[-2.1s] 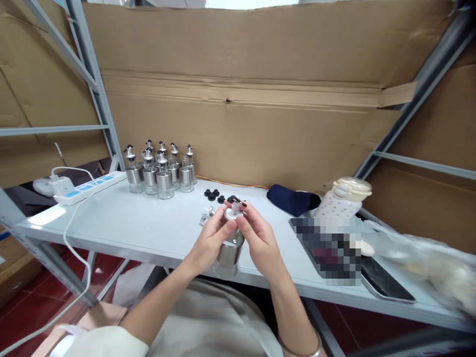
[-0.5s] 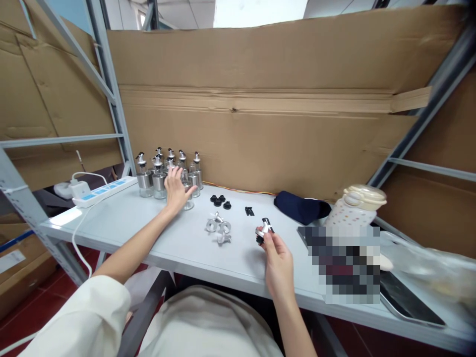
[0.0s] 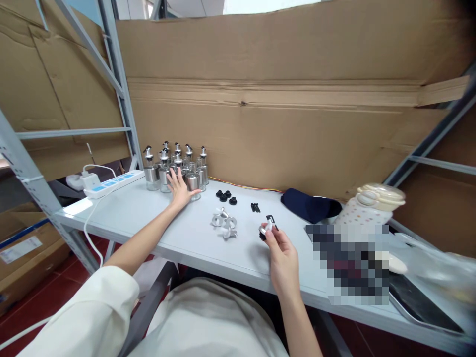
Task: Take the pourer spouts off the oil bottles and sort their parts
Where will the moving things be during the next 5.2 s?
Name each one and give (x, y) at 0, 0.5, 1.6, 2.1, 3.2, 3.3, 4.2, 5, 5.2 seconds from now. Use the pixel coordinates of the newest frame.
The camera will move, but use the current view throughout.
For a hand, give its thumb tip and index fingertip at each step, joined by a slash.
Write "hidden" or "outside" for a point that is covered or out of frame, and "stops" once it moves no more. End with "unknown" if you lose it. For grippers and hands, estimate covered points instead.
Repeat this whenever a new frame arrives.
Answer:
silver pourer spout: (266, 229) (253, 246) (244, 246) (243, 247) (241, 243) (244, 247) (246, 250) (244, 242) (244, 247)
black ribbed rubber stopper: (263, 235) hidden hidden (239, 255) stops
black plastic spout lever: (271, 218) (255, 235) (258, 241) hidden hidden hidden hidden hidden hidden
left hand: (201, 189)/(179, 167) (254, 266)/(255, 245) (248, 257)/(240, 252) (247, 257)/(238, 248) (247, 254)/(239, 246) (249, 257)/(240, 249) (250, 259)/(242, 251) (248, 247)/(246, 245) (247, 244)/(246, 250)
right hand: (267, 230)/(263, 227) (244, 247)/(255, 249) (263, 234)/(254, 238) (275, 214)/(272, 214) (247, 230)/(237, 235) (248, 233)/(239, 236) (254, 233)/(248, 234) (256, 236)/(253, 241) (255, 239)/(252, 251)

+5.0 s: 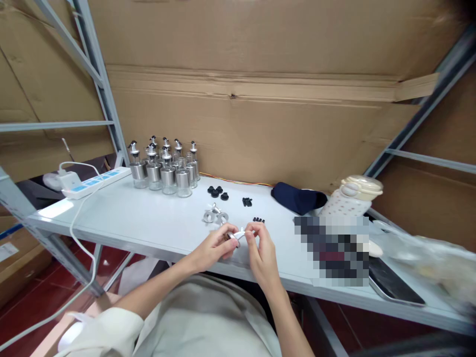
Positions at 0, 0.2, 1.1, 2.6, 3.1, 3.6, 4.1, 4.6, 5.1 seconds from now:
silver pourer spout: (236, 237) (236, 242) (233, 233) (233, 235) (239, 242) (232, 250) (253, 219) (231, 231) (225, 237)
black ribbed rubber stopper: (233, 248) (233, 248) (231, 241) (228, 238) (235, 240) (227, 245) (206, 193) (208, 195) (208, 196)
left hand: (240, 242)/(237, 239) (239, 239)/(238, 245) (228, 231)/(230, 236) (238, 243)/(230, 234) (235, 245)/(236, 242) (215, 220)/(211, 241) (203, 196)/(206, 195) (204, 197)/(210, 194) (227, 220)/(231, 213)
right hand: (247, 230)/(244, 236) (247, 233)/(243, 245) (299, 220)/(294, 224) (243, 228)/(238, 226) (244, 229)/(244, 236) (244, 261)/(235, 272) (255, 222)/(255, 221) (238, 233)/(237, 232) (227, 243)/(231, 240)

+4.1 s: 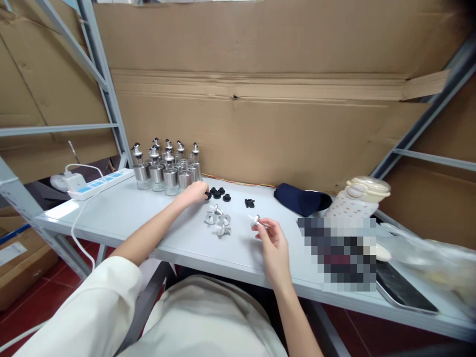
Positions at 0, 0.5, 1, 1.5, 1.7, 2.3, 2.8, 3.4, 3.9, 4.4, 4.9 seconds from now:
glass oil bottle with steel sleeve: (170, 178) (170, 178) (170, 178) (170, 178) (170, 178) (170, 182) (185, 226) (241, 258) (246, 263) (248, 269) (252, 268)
silver pourer spout: (255, 221) (233, 234) (227, 240) (227, 238) (227, 237) (227, 237) (227, 237) hidden hidden hidden hidden
silver pourer spout: (169, 157) (169, 157) (169, 157) (169, 157) (169, 157) (167, 159) (182, 192) (246, 216) (257, 223) (276, 237) (288, 219)
black plastic spout lever: hidden hidden hidden hidden hidden hidden (178, 182) (249, 204) (260, 209) (291, 233) (288, 222)
left hand: (205, 197)/(208, 197) (206, 199)/(212, 196) (228, 222)/(233, 215) (229, 226)/(230, 219) (217, 192)/(218, 193) (170, 163)/(166, 158) (185, 199)/(189, 197) (247, 227)/(253, 222) (257, 234)/(260, 225) (270, 251)/(275, 235) (264, 245)/(271, 237)
right hand: (258, 225)/(257, 223) (240, 235)/(239, 235) (229, 245)/(233, 242) (232, 243)/(235, 234) (230, 242)/(237, 231) (247, 231)/(249, 224) (265, 230)/(259, 226) (255, 218)/(239, 211) (261, 228)/(248, 217) (275, 246)/(272, 227) (305, 214)/(283, 215)

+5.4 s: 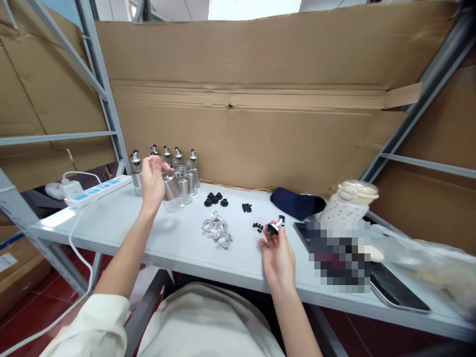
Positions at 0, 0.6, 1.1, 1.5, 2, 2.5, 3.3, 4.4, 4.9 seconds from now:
silver pourer spout: (275, 226) (271, 225) (266, 227) (254, 229) (243, 242) (242, 247) (248, 263) (245, 255) (247, 253)
black plastic spout lever: (282, 218) (277, 217) (272, 216) (260, 218) (246, 226) (242, 232) (249, 248) (252, 207) (253, 208)
left hand: (155, 155)/(161, 159) (168, 167)/(163, 164) (183, 180)/(165, 163) (219, 215)/(214, 202) (251, 250)/(242, 240) (248, 254)/(236, 257) (252, 273)/(237, 270) (252, 263)/(239, 261) (257, 268)/(242, 258)
right hand: (279, 224)/(274, 224) (276, 224)/(268, 223) (269, 225)/(265, 223) (255, 227)/(257, 226) (247, 235)/(245, 239) (246, 239)/(239, 232) (258, 242)/(243, 250) (260, 210)/(252, 210) (248, 241)/(243, 249)

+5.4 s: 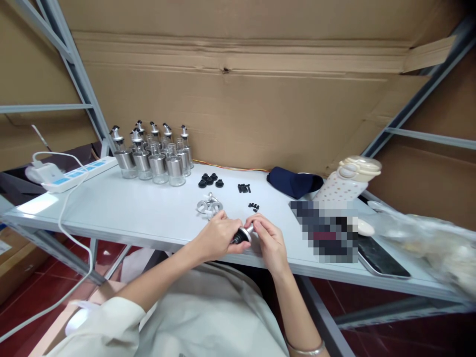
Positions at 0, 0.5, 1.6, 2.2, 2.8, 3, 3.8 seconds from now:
tiny black spout tip cap: (247, 220) (251, 220) (264, 211) (263, 208) (260, 209) (259, 209) hidden
right hand: (254, 220)/(246, 231) (256, 216)/(247, 228) (266, 215)/(263, 214) (267, 210)/(261, 207) (267, 211)/(258, 208) (266, 211)/(257, 206) (254, 214)/(248, 213)

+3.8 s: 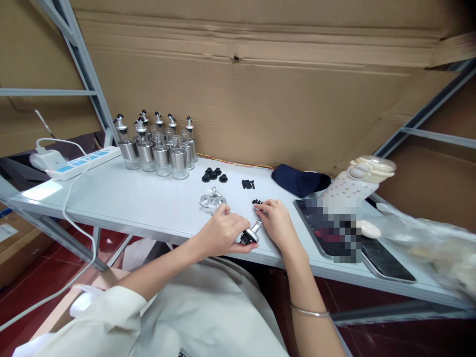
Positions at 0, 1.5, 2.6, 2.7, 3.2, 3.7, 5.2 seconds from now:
right hand: (258, 210)/(252, 209) (266, 209)/(265, 211) (270, 209)/(263, 202) (270, 209)/(262, 203) (263, 208)/(256, 204) (267, 208)/(251, 197) (266, 211)/(249, 208)

